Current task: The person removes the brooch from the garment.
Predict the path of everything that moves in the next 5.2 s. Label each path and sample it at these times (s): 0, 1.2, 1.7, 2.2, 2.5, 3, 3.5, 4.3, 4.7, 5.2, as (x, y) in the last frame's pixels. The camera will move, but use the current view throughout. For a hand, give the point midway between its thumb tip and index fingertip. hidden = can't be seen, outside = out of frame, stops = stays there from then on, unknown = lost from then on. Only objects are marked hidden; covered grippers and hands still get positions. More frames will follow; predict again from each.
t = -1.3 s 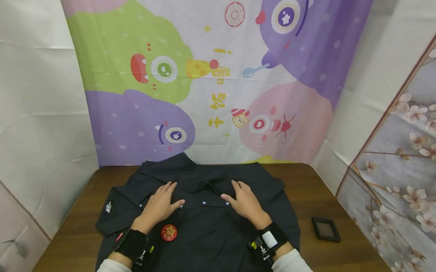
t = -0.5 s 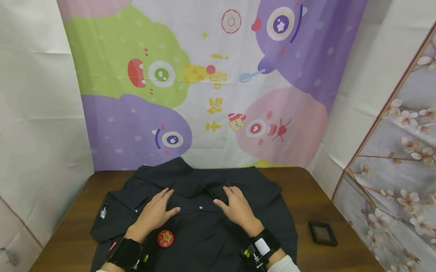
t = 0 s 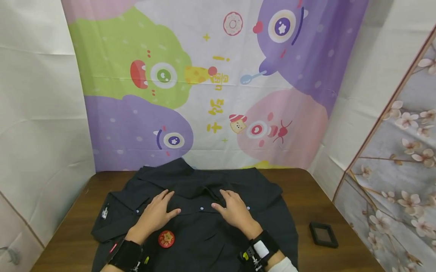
right hand: (215, 194) (208, 196) (205, 197) (202, 199) (201, 200) (198, 201) (196, 203) (192, 206) (190, 208) (188, 210)

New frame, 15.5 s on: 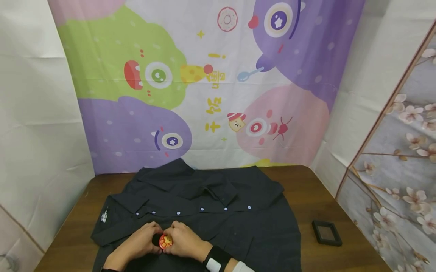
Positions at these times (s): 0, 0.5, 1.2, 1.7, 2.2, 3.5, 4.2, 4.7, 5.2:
round red brooch with gold star: (166, 242) (167, 241) (169, 240) (171, 238) (172, 236) (175, 231) stops
left hand: (163, 239) (164, 240) (164, 239) (164, 238) (165, 238) (170, 229) (171, 228) (171, 226) (173, 224)
right hand: (165, 238) (166, 237) (167, 237) (170, 235) (170, 233) (173, 229) stops

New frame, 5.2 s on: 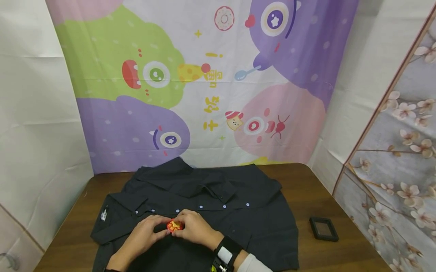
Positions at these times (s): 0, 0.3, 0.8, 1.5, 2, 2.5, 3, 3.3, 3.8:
right hand: (173, 224) (173, 224) (173, 223) (172, 221) (172, 218) (172, 217) (172, 216) (173, 215) (174, 213)

